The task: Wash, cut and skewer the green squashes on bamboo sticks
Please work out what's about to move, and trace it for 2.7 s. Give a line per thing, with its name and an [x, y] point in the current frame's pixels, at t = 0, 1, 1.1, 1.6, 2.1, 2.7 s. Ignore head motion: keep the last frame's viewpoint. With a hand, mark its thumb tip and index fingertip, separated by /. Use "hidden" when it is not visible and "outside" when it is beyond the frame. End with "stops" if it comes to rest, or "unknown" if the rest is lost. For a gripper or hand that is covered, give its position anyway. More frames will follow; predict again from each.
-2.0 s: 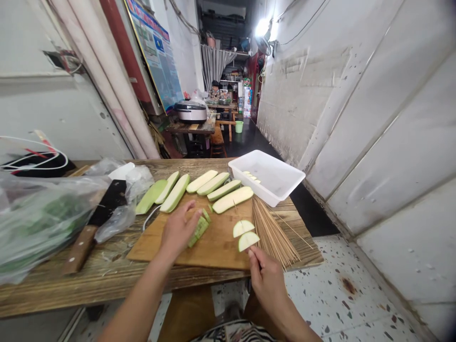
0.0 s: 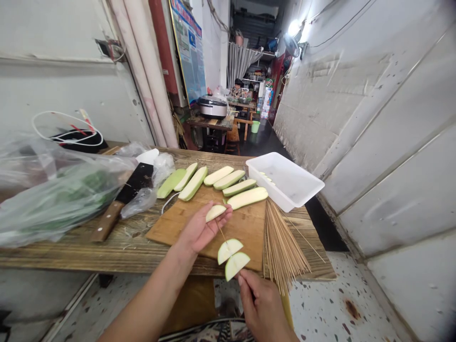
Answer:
bamboo skewer with squash slices: [233, 258] [239, 249] [238, 249] [240, 252] stops
half-moon squash slice: [215, 213] [229, 210] [230, 210] [233, 214] [235, 217] [236, 219]
left hand: [215, 204]/[222, 206] [224, 203]/[234, 202] [226, 204]/[233, 202] [230, 208]/[237, 208] [232, 212]/[238, 211] [233, 212]/[239, 213]
right hand: [243, 279]/[232, 285] [246, 271]/[237, 279] [246, 271]/[237, 277] [249, 274]/[238, 281] stops

